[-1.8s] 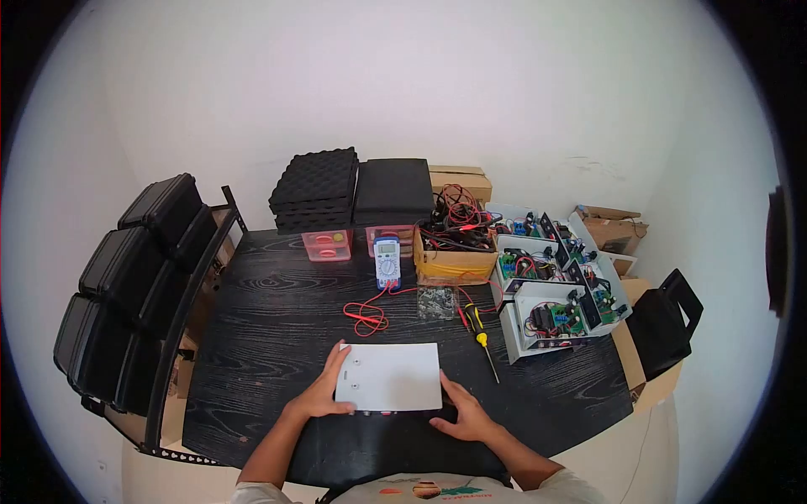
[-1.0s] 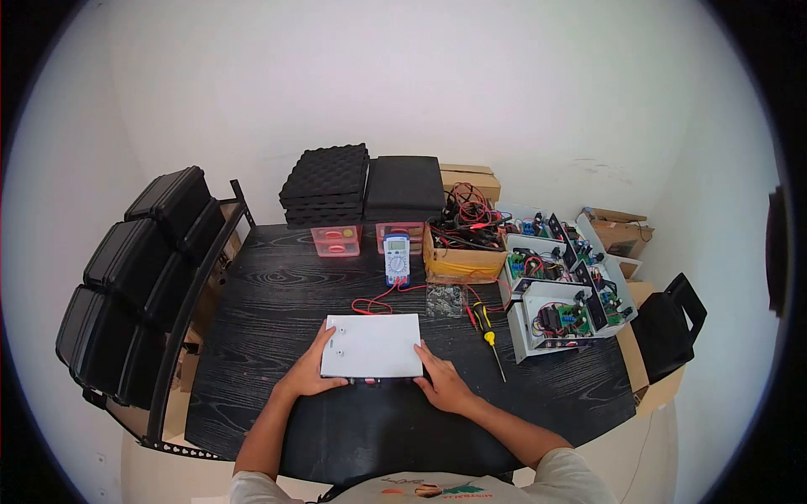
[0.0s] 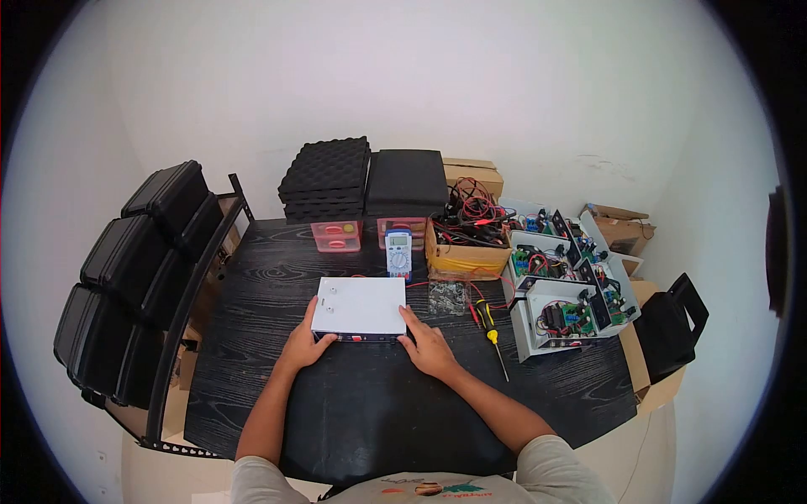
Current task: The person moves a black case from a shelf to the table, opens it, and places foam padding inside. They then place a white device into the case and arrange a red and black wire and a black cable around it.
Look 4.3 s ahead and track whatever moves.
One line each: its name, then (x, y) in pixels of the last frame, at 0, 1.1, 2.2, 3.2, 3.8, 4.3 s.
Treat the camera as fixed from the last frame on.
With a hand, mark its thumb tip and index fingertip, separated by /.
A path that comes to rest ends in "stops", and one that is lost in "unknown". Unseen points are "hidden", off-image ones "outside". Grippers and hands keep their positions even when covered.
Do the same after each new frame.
black hard case: (96, 338) (96, 338) (96, 338) (88, 337) (197, 362) (235, 389)
left hand: (334, 336)/(313, 295) (337, 337)/(311, 302) (254, 379)/(254, 361) (49, 334)/(48, 331) (144, 372)/(113, 346) (197, 398)/(173, 385)
right hand: (402, 340)/(404, 307) (404, 338)/(412, 308) (389, 397)/(392, 366) (80, 363)/(91, 328) (243, 388)/(251, 355) (279, 402)/(274, 369)

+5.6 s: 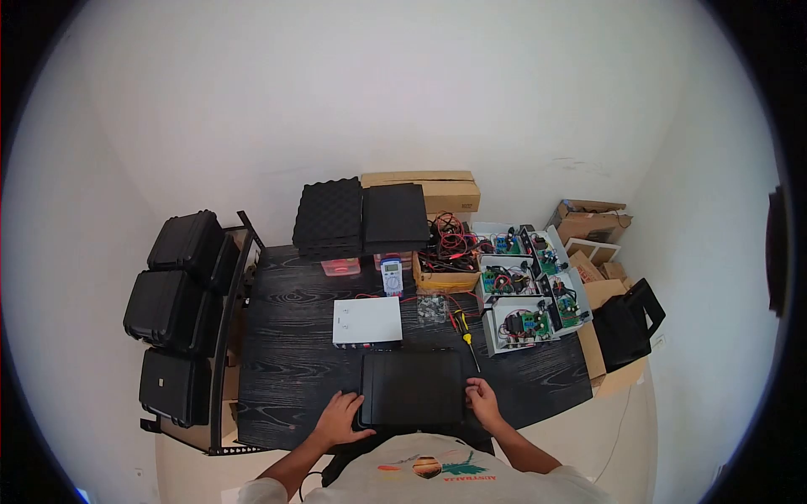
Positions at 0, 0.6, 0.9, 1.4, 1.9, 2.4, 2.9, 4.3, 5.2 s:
black hard case: (412, 388) (412, 377) (411, 378) (411, 376) (413, 370) (408, 341) stops
flat black foam sheet: (395, 213) (395, 213) (395, 213) (395, 213) (395, 213) (395, 213) (393, 213) (409, 374) (407, 375)
left hand: (373, 433)/(360, 398) (381, 422)/(372, 388) (384, 427)/(387, 401) (373, 432)/(387, 401) (379, 363)/(372, 341) (364, 296)/(352, 285) (374, 325)/(350, 304) (382, 369)/(363, 345) (327, 262)/(321, 251)
right hand: (467, 387)/(466, 383) (463, 389)/(456, 398) (462, 391)/(443, 403) (469, 388)/(460, 401) (462, 374)/(465, 363) (474, 251)/(468, 252) (424, 229)/(419, 231) (448, 350)/(442, 345) (427, 383)/(424, 374)

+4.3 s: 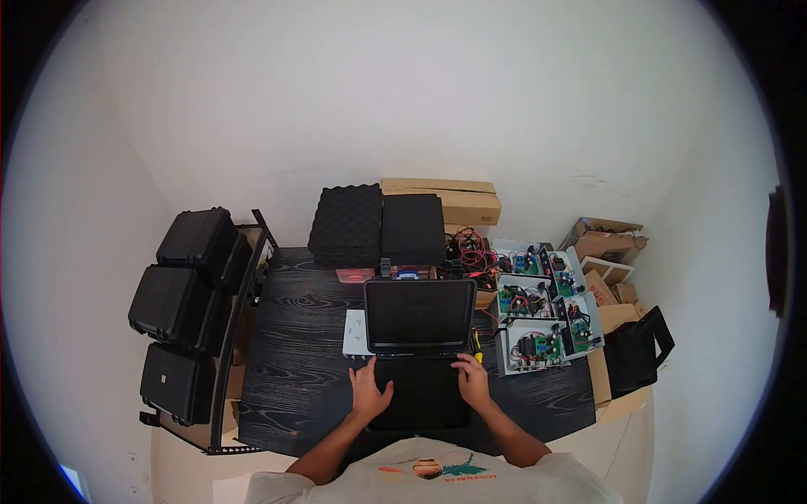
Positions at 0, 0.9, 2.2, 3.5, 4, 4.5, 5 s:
black egg-crate foam sheet: (347, 219) (347, 219) (347, 218) (422, 329) (420, 317) stops
left hand: (391, 384)/(374, 359) (343, 273)/(338, 261) (327, 245)/(306, 227) (373, 320)/(361, 301) (389, 351)/(367, 326) (384, 352)/(370, 327) (382, 352)/(382, 347)
right hand: (460, 369)/(455, 364) (435, 401)/(432, 391) (436, 399)/(433, 391) (460, 339)/(470, 326) (458, 341)/(476, 320) (456, 340)/(466, 312) (458, 344)/(466, 317)

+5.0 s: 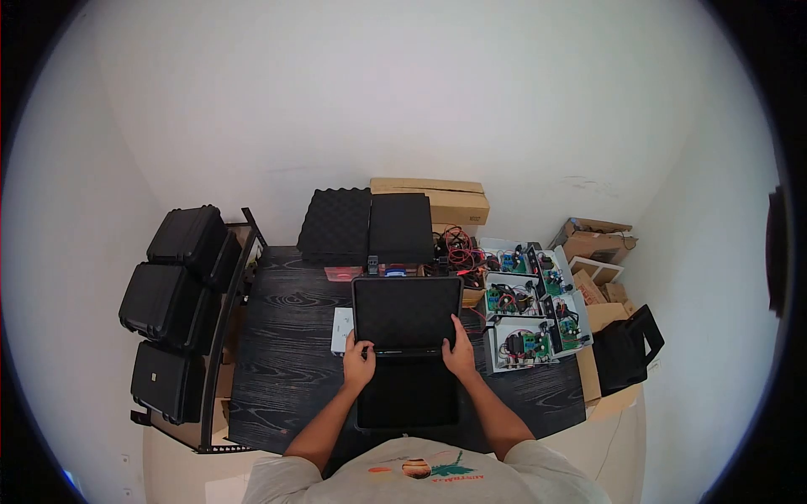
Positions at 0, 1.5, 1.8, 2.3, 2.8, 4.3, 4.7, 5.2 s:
black foam frame insert: (620, 353) (620, 353) (620, 353) (620, 353) (634, 346) (431, 370) (418, 385) (409, 393)
left hand: (370, 349)/(370, 344) (371, 348)/(370, 345) (370, 349)/(368, 343) (373, 351)/(367, 341) (371, 353)/(365, 344) (391, 366)/(371, 334) (367, 375)/(359, 347) (377, 393)/(358, 367)
right hand: (445, 341)/(453, 315) (441, 333)/(438, 319) (432, 358)/(432, 343) (442, 376)/(442, 353) (622, 347)/(638, 334) (448, 369)/(458, 333) (464, 382)/(479, 343) (452, 391)/(458, 358)

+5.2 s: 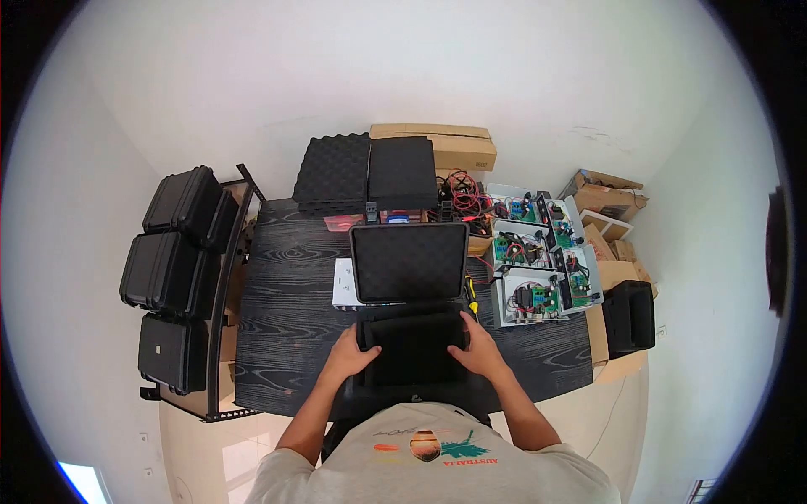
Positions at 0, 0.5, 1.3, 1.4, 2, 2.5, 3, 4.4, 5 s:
white electronic device: (344, 283) (344, 283) (344, 283) (344, 283) (344, 283) (344, 283) (344, 283) (306, 270) (397, 329)
black foam frame insert: (412, 349) (411, 345) (409, 347) (409, 348) (413, 347) (413, 346) (406, 342) (398, 315) (398, 315)
left hand: (379, 349)/(360, 321) (380, 342)/(354, 316) (376, 355)/(366, 328) (379, 357)/(369, 330) (389, 367)/(381, 333) (387, 365)/(383, 336) (381, 350)/(369, 324) (295, 306)/(285, 283) (369, 369)/(368, 339)
right hand: (457, 347)/(464, 311) (460, 352)/(457, 325) (453, 359)/(448, 342) (456, 362)/(452, 346) (447, 343)/(446, 318) (450, 323)/(446, 314) (447, 329)/(446, 312) (444, 331)/(445, 312) (406, 381)/(398, 316)

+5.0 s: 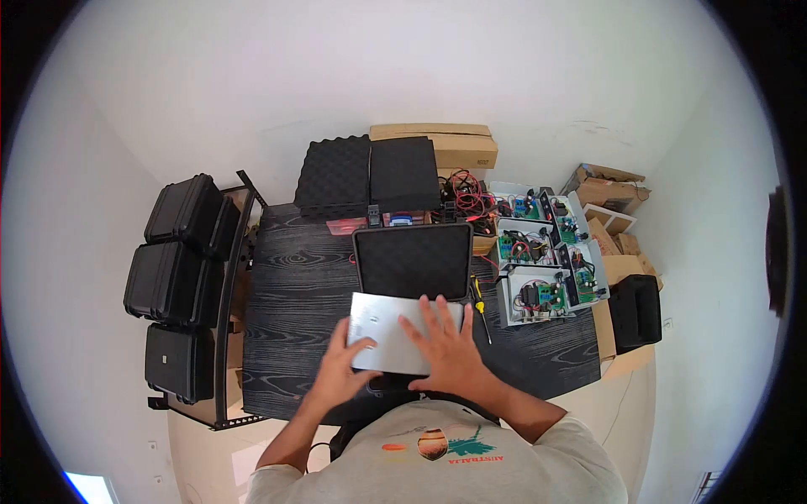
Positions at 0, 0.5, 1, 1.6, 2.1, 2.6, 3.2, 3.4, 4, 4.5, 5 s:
white electronic device: (403, 334) (426, 338) (423, 356) stops
left hand: (377, 374)/(375, 344) (399, 378)/(405, 355) (381, 353)/(379, 339) (380, 353)/(375, 339) (380, 352)/(374, 339) (379, 353)/(377, 338) (377, 352)/(376, 334) (378, 353)/(376, 334) (377, 352)/(376, 333) (381, 354)/(377, 333) (404, 383)/(398, 339)
right hand: (414, 385)/(404, 320) (429, 377)/(418, 316) (430, 382)/(409, 326) (422, 373)/(401, 326) (432, 375)/(410, 327) (430, 383)/(407, 335) (429, 379)/(404, 334) (430, 380)/(404, 335) (429, 380)/(401, 335) (427, 380)/(402, 340) (449, 392)/(453, 380)

